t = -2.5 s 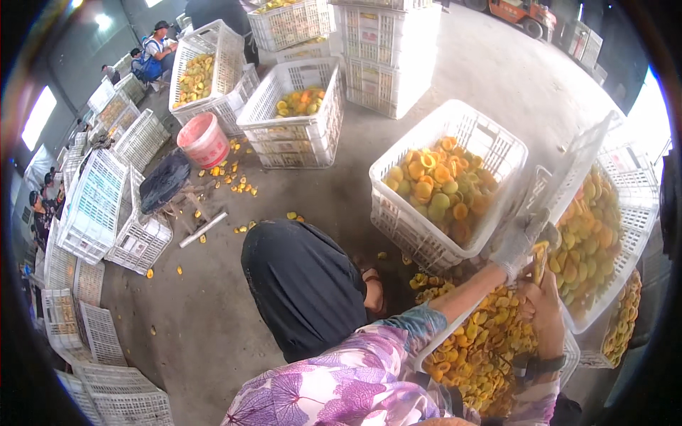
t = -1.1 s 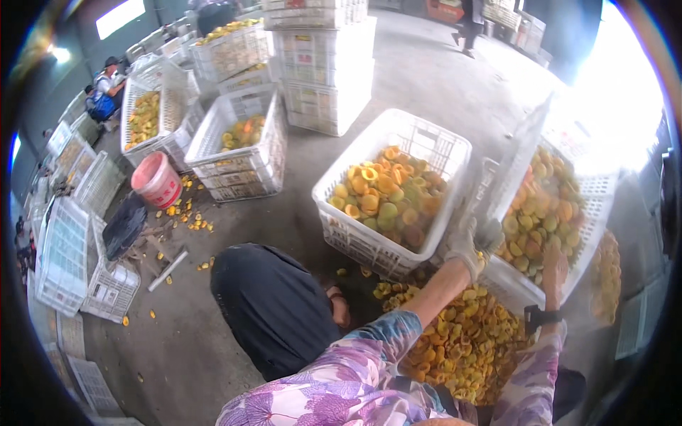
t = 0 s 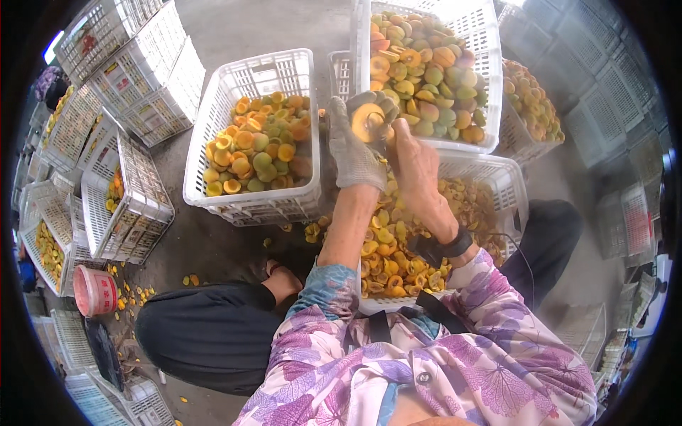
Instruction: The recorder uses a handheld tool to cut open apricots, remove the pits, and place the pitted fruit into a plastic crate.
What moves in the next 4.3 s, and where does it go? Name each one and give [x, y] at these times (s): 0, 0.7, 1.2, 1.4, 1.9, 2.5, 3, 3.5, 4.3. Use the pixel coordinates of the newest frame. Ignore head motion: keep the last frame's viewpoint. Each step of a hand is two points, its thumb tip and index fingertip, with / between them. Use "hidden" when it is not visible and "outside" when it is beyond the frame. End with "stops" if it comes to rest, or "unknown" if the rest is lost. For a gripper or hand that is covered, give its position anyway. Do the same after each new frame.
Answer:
pitting knife with wooden handle: [390, 144] [384, 148] hidden hidden hidden [381, 129] [397, 154] [420, 174] hidden
orange apricot half: [368, 121] [366, 123] [379, 129] [374, 131] [370, 120] [360, 121] [386, 136] [380, 140] [369, 148]
left hand: [336, 99]/[367, 97] [339, 108]/[359, 110] [360, 108]/[367, 110] [347, 118]/[350, 111] [330, 104]/[357, 97] [328, 94]/[346, 93] [369, 106]/[385, 117] [402, 112]/[418, 141] [329, 128]/[362, 116]
right hand: [403, 150]/[401, 135] [386, 172]/[391, 160] [403, 169]/[404, 158] [400, 163]/[391, 152] [407, 146]/[407, 124] [396, 144]/[392, 126] [409, 161]/[405, 151] [420, 200]/[417, 193] [419, 200]/[414, 195]

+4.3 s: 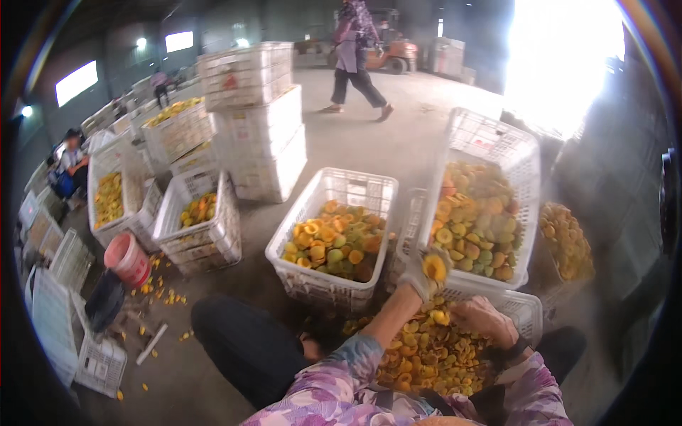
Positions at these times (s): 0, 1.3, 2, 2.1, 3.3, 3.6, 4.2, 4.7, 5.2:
pitting knife with wooden handle: hidden hidden [473, 247] [474, 248] [493, 256] [489, 255] [475, 253] [462, 261] [449, 268]
green-yellow apricot: hidden hidden [454, 252] [455, 251] [475, 255] [471, 255] [458, 257] [459, 263] [436, 278]
left hand: [412, 245]/[436, 243] [442, 248]/[449, 254] [438, 243]/[455, 245] [440, 240]/[458, 241] [471, 249]/[475, 243] [473, 251]/[472, 245] [465, 253]/[463, 246] [453, 246]/[459, 242] [438, 243]/[446, 240]
right hand: [457, 318]/[454, 314] [480, 261]/[485, 250] [460, 261]/[465, 246] [458, 260]/[464, 245] [476, 259]/[478, 254] [465, 264]/[472, 259] [464, 271]/[472, 266] [465, 267]/[468, 252] [462, 282]/[461, 259]

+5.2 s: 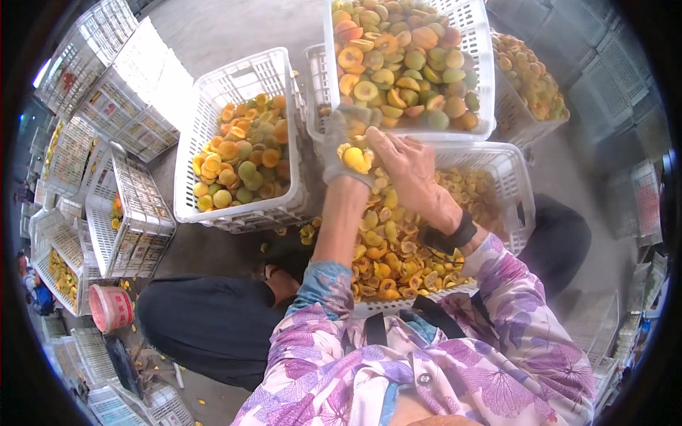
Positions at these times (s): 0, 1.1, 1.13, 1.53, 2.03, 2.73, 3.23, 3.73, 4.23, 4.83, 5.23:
pitting knife with wooden handle: [365, 143] [373, 133] [373, 136] [379, 152] [382, 135] [387, 110] [370, 133] [361, 146] [387, 159] [423, 145] hidden
green-yellow apricot: [356, 158] [357, 118] [357, 119] hidden hidden hidden hidden hidden hidden hidden hidden
yellow-orange apricot half: hidden hidden hidden hidden hidden [362, 115] [343, 116] [342, 129] [371, 137] [378, 132] hidden
left hand: [338, 112]/[349, 103] [319, 95]/[349, 101] [319, 95]/[350, 102] [331, 94]/[359, 114] [222, 156]/[243, 126] [345, 104]/[371, 104] [304, 101]/[340, 97] [310, 111]/[342, 110] [339, 122]/[353, 120] [356, 125]/[342, 92] [229, 146]/[240, 119]
right hand: [393, 154]/[377, 126] [374, 149]/[374, 121] [374, 151]/[374, 123] [379, 176]/[381, 167] [445, 130]/[444, 123] [370, 123]/[379, 129] [382, 146]/[377, 124] [378, 162]/[370, 129] [393, 178]/[388, 163] [433, 165]/[418, 146] [428, 103]/[432, 95]

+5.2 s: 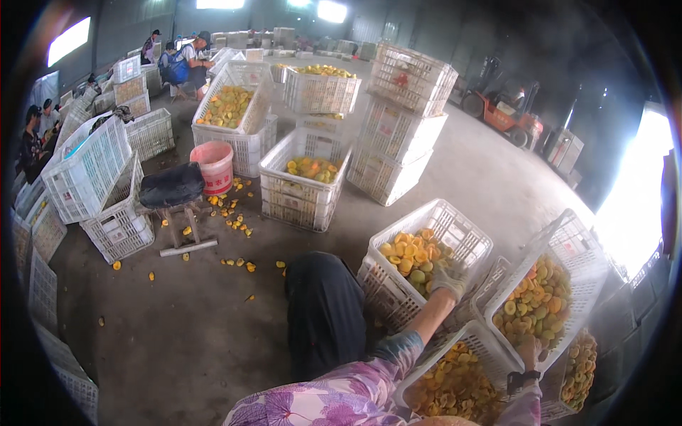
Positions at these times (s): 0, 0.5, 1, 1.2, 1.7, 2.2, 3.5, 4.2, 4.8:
orange apricot half: hidden hidden hidden hidden hidden hidden hidden [506, 321] [476, 271]
left hand: [436, 257]/[452, 254] [487, 292]/[493, 297] [490, 303]/[496, 309] [489, 304]/[495, 308] [496, 310]/[500, 314] [485, 282]/[497, 279] [487, 280]/[489, 264] [515, 289]/[516, 311] [469, 259]/[485, 264]
right hand: [521, 344]/[527, 342] [520, 342]/[524, 343] [525, 349]/[527, 352] [531, 349]/[534, 351] [531, 346]/[535, 346] [500, 308]/[511, 294] [486, 312]/[491, 296] [490, 351]/[487, 342] [525, 352]/[525, 343]

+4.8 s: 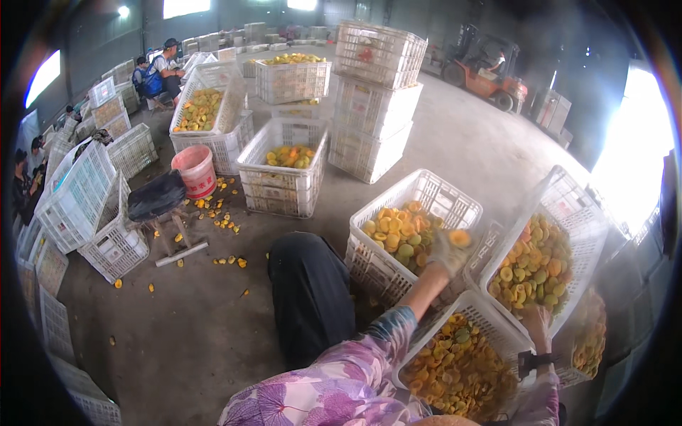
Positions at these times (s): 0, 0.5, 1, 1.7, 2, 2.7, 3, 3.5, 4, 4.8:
pitting knife with wooden handle: hidden hidden hidden [488, 275] [490, 275] [490, 304] [497, 317] hidden hidden [526, 306]
orange apricot half: hidden hidden [483, 265] [492, 252] [496, 254] [499, 292] [505, 299] [438, 224] hidden hidden
left hand: [450, 226]/[468, 228] [465, 249]/[473, 252] [490, 259]/[503, 265] [485, 229]/[500, 236] [492, 235]/[502, 241] [505, 266]/[510, 287] [511, 269]/[516, 292] [425, 215]/[453, 213] [473, 257]/[488, 262] [511, 264]/[522, 272]
right hand: [524, 317]/[523, 308] [537, 322]/[543, 313] [499, 274]/[504, 262] [487, 284]/[502, 262] [485, 284]/[500, 267] [485, 313]/[492, 304] [493, 337]/[493, 340] [470, 381]/[470, 375] [499, 280]/[499, 271] [520, 316]/[527, 308]

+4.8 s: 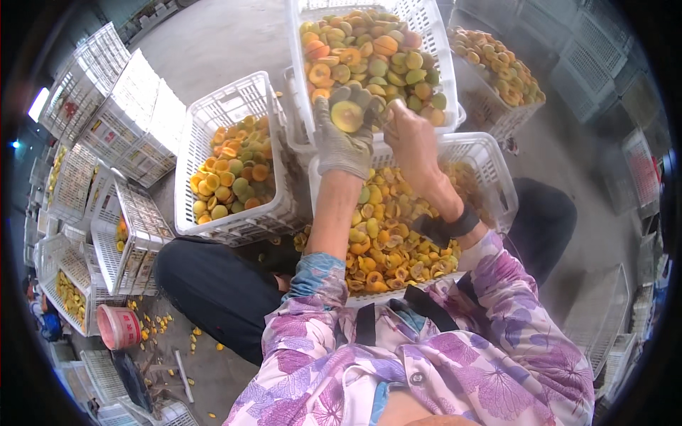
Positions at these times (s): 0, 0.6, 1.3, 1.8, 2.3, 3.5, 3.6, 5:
pitting knife with wooden handle: [387, 115] [377, 135] [392, 151] hidden hidden hidden [388, 91] [361, 161]
green-yellow apricot half: [346, 116] [361, 116] [383, 139] [363, 167] hidden hidden hidden hidden
left hand: [319, 97]/[342, 89] [339, 95]/[370, 100] [368, 104]/[385, 129] [350, 139]/[364, 142] [258, 124]/[256, 119] [351, 130]/[353, 113] [306, 107]/[338, 103] [330, 119]/[329, 102]
right hand: [391, 130]/[390, 116] [387, 147]/[388, 133] [403, 180]/[401, 167] [444, 211]/[436, 205] [392, 54]/[387, 44] [363, 124]/[356, 106] [377, 106]/[375, 88] [368, 184]/[380, 181]

